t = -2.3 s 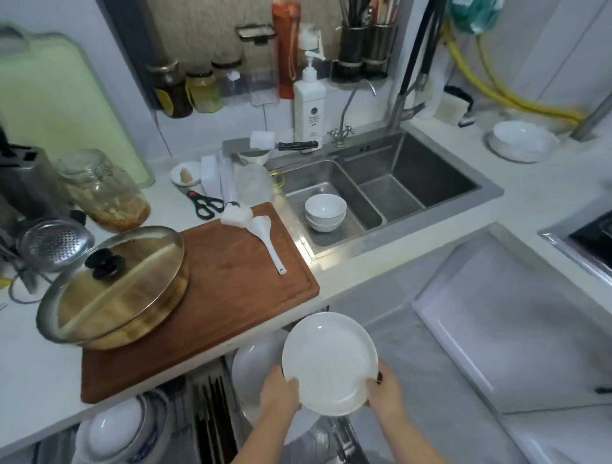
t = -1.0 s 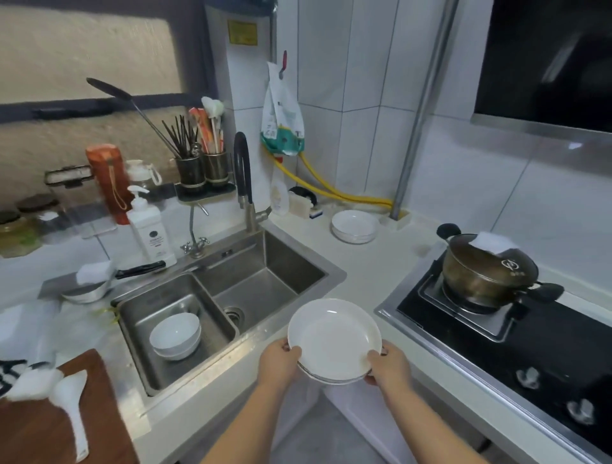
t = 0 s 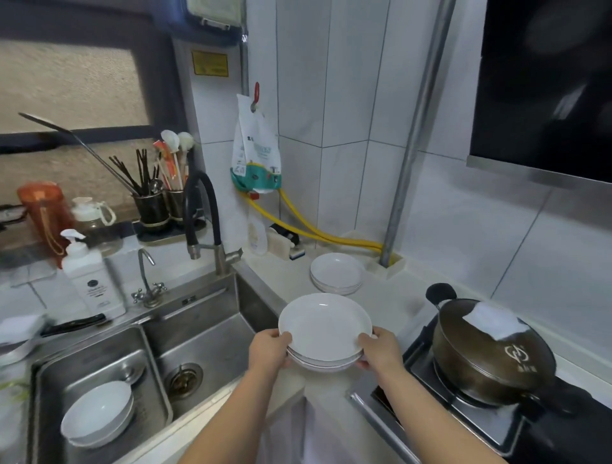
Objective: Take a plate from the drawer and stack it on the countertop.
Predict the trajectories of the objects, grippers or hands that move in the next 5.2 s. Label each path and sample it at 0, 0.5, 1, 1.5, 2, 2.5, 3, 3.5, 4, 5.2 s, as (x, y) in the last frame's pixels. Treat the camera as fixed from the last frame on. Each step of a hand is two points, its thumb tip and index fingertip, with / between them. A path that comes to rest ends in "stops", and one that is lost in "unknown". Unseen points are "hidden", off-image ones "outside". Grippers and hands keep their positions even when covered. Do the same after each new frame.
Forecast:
small stack of round white plates: (325, 329) (324, 291) (333, 267) (334, 258) (338, 263) (337, 264) stops
left hand: (286, 341)/(293, 343) (294, 293)/(294, 291) (308, 271)/(308, 269) (311, 263)/(312, 260) (316, 266)/(317, 264) (315, 267)/(316, 264) (318, 264)/(316, 265) (313, 280)/(308, 286) (296, 324)/(287, 331) outside
right hand: (362, 340)/(355, 337) (352, 301)/(349, 296) (355, 275)/(354, 272) (353, 265)/(353, 261) (358, 269)/(360, 265) (358, 272)/(356, 266) (355, 273)/(355, 271) (347, 279)/(348, 285) (317, 321)/(320, 314) (198, 445)/(205, 424)

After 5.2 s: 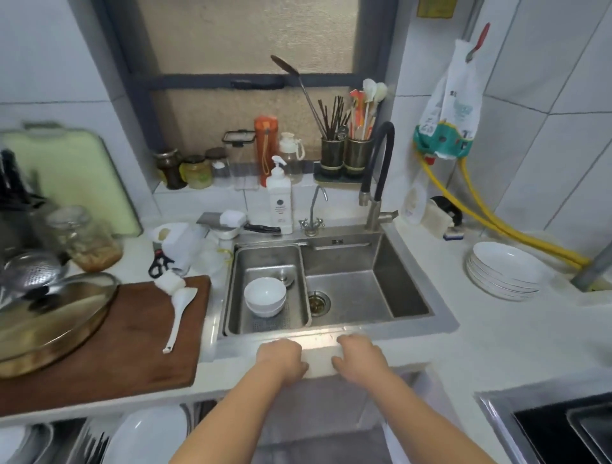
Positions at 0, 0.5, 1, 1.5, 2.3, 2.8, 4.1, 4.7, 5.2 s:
small stack of round white plates: (146, 439) (146, 439) (146, 439) (146, 439) (146, 439) (137, 450) (147, 456) outside outside
left hand: (304, 360)/(294, 356) (248, 413)/(236, 414) outside outside outside outside/(106, 458) (110, 450)/(117, 438) outside/(87, 462) outside
right hand: (335, 354)/(340, 342) (275, 391)/(278, 373) (168, 456)/(180, 438) outside outside outside outside outside outside

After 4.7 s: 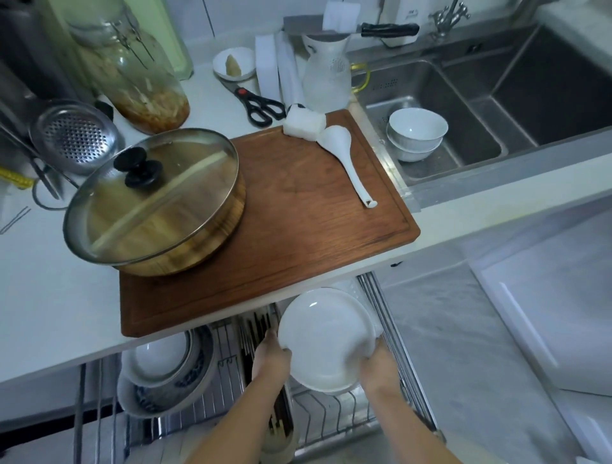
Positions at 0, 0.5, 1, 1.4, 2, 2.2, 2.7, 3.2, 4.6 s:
small stack of round white plates: (327, 339) (360, 346) (477, 342) outside outside outside outside outside outside
left hand: (280, 348)/(279, 336) (307, 359)/(307, 346) (414, 345)/(407, 330) (587, 300)/(590, 299) outside outside outside outside outside
right hand: (369, 355)/(367, 346) (407, 368)/(405, 356) (535, 385)/(527, 370) outside outside outside outside outside outside

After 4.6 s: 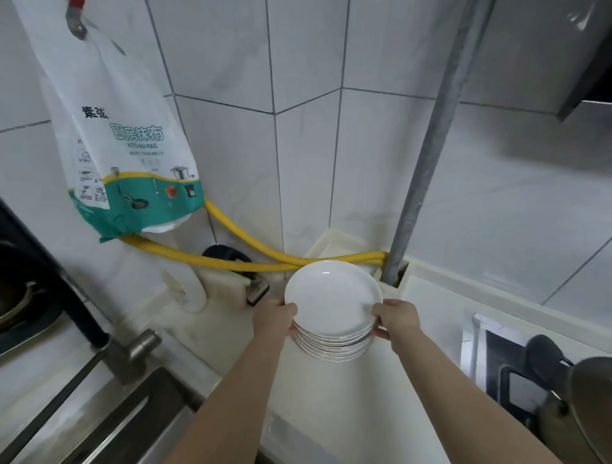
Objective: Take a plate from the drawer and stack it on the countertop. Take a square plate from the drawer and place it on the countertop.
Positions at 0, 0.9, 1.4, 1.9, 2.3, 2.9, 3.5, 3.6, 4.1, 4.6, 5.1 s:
left hand: (293, 312)/(298, 306) (297, 309)/(299, 311) (305, 358)/(295, 351) outside outside unknown
right hand: (374, 315)/(371, 308) (375, 318)/(374, 320) (377, 352)/(378, 342) outside outside unknown

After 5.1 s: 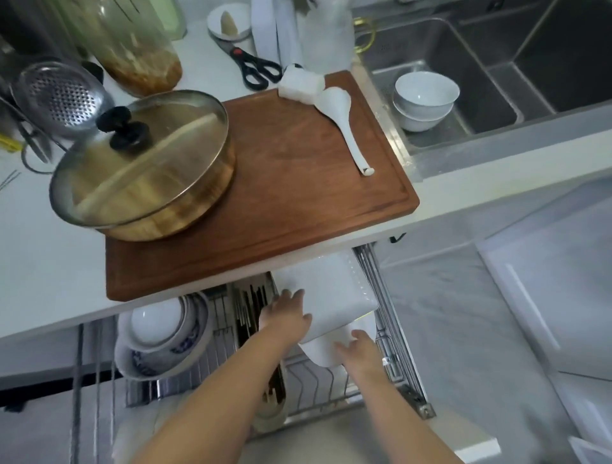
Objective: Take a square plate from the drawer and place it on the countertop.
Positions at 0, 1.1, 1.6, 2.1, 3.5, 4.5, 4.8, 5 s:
square white plates: (325, 291) (323, 295) (320, 314) (322, 331) outside outside outside outside
left hand: (308, 309)/(301, 285) (288, 310)/(269, 281) (278, 337)/(269, 316) (279, 367)/(280, 351) outside outside outside outside
right hand: (337, 347)/(348, 338) (334, 325)/(342, 313) (338, 351)/(343, 333) (355, 382)/(351, 356) outside outside outside outside

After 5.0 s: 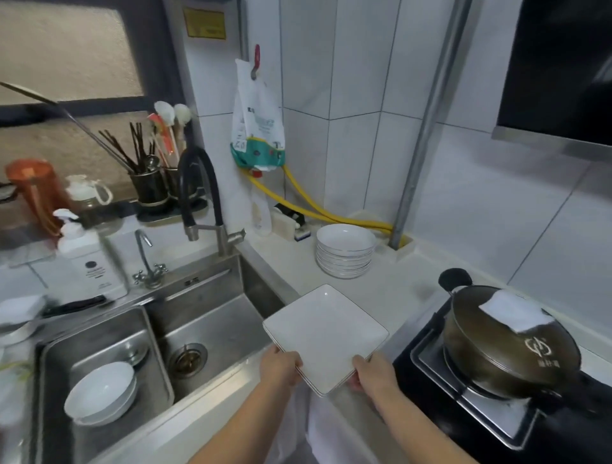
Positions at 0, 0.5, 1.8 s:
square white plates: (325, 336) (341, 309) (344, 310)
left hand: (301, 367)/(298, 352) (323, 333)/(319, 324) (317, 328)/(315, 326)
right hand: (355, 362)/(355, 373) (368, 337)/(362, 334) (372, 339)/(371, 343)

